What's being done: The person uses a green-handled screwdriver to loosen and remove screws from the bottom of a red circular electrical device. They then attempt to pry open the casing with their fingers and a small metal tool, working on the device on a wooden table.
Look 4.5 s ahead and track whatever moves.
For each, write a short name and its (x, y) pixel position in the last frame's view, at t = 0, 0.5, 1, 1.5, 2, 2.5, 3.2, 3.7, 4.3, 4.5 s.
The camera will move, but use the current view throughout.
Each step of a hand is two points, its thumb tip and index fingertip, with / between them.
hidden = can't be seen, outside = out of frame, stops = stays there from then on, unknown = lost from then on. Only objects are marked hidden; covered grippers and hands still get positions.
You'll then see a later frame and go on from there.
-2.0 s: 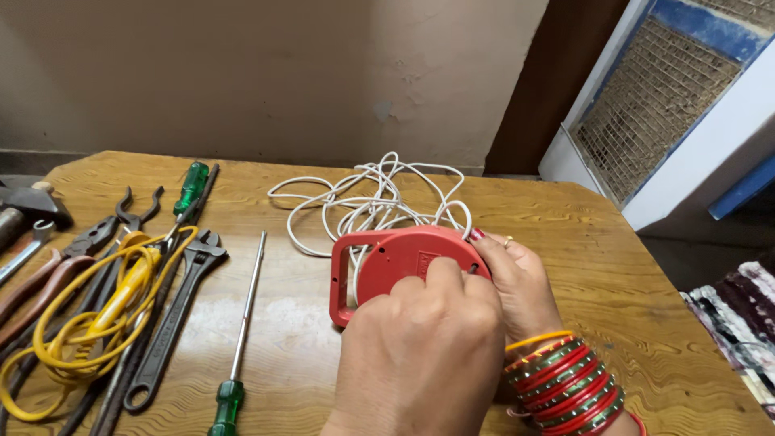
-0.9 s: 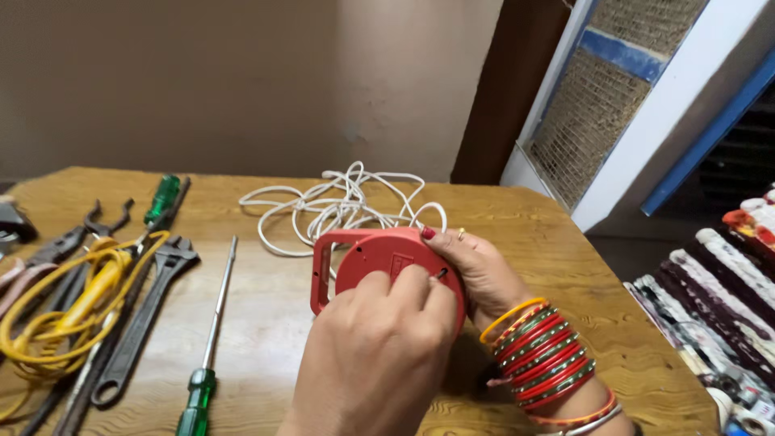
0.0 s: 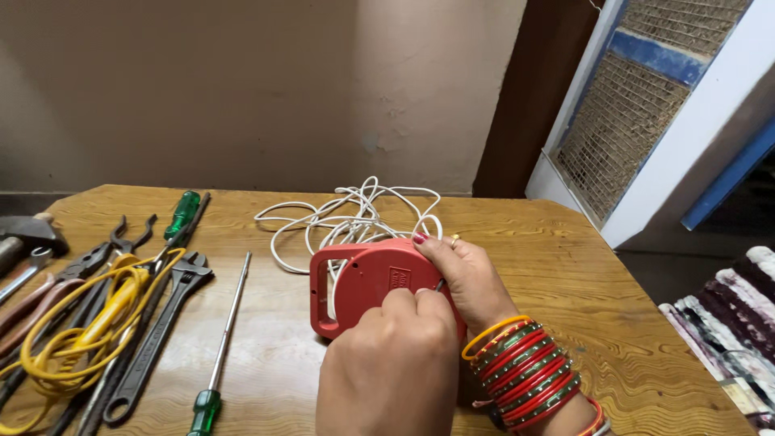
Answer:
red round extension cord reel: (387, 291) (395, 292) (391, 289) (395, 287) (400, 296) (406, 295) (414, 301) (411, 295) (419, 301) (413, 298)
left hand: (423, 324)/(423, 325) (438, 320)/(435, 326) (440, 346)/(428, 335) (445, 320)/(442, 320) (436, 305)/(425, 316) (439, 340)/(418, 342) (437, 291)/(424, 313) (438, 320)/(433, 306) (422, 264)/(410, 292) (439, 292)/(449, 253)
right hand: (422, 238)/(405, 252) (438, 236)/(417, 251) (430, 235)/(416, 255) (439, 233)/(426, 255) (437, 232)/(421, 253) (442, 236)/(418, 252) (445, 234)/(423, 250) (449, 235)/(436, 255) (450, 238)/(430, 252) (453, 231)/(435, 251)

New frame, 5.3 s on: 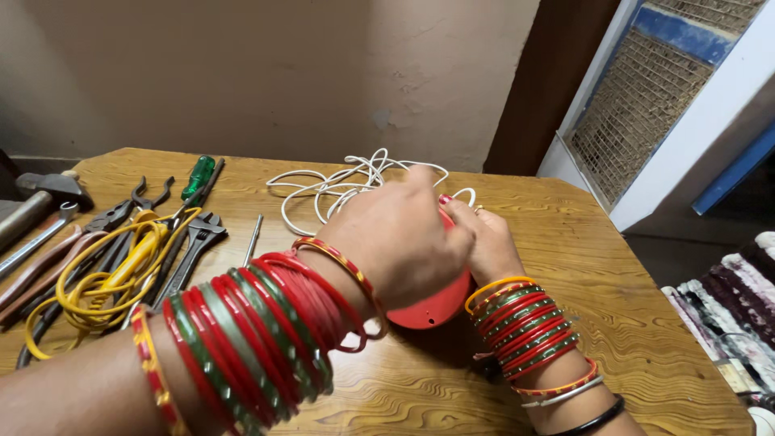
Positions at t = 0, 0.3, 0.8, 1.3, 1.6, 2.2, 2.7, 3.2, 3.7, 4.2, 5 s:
left hand: (450, 218)/(415, 216) (434, 256)/(426, 246) (411, 246)/(397, 247) (448, 272)/(452, 224) (447, 262)/(440, 243) (445, 257)/(443, 232) (435, 260)/(433, 254) (426, 261)/(424, 253) (419, 234)/(413, 239) (421, 250)/(414, 251) (409, 266)/(407, 262)
right hand: (452, 197)/(435, 214) (452, 204)/(439, 227) (450, 204)/(433, 221) (444, 213)/(429, 227) (452, 204)/(435, 220) (455, 203)/(438, 216) (449, 206)/(432, 223) (450, 204)/(433, 223) (449, 204)/(435, 222) (455, 203)/(436, 219) (449, 208)/(436, 227)

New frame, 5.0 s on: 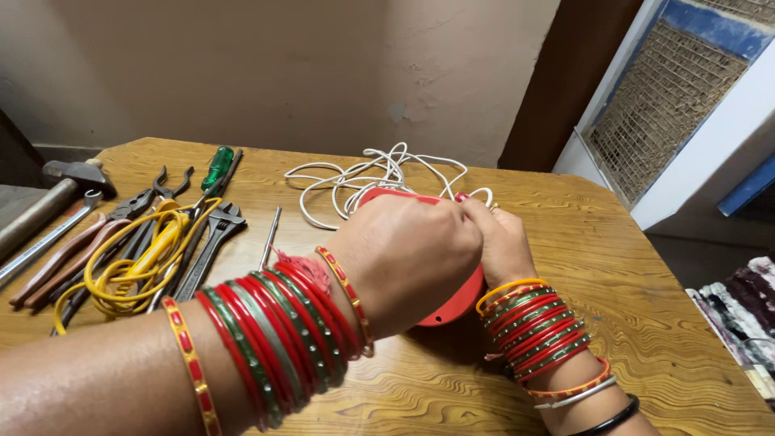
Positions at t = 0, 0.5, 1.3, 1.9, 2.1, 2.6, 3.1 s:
red round extension cord reel: (426, 257) (428, 256) (441, 249) (427, 247) (415, 245) (414, 253) (430, 266)
small thin screwdriver: hidden (469, 244) (316, 252) (331, 280) stops
left hand: (434, 259)/(432, 254) (453, 243)/(432, 252) (307, 259)/(307, 259) (441, 236)/(385, 194) (434, 234)/(380, 187) (424, 231)/(399, 191) (442, 265)/(424, 208)
right hand: (471, 202)/(456, 221) (471, 199)/(454, 217) (496, 193)/(478, 207) (474, 194)/(450, 202) (480, 190)/(444, 197) (464, 206)/(424, 206) (455, 210)/(400, 219)

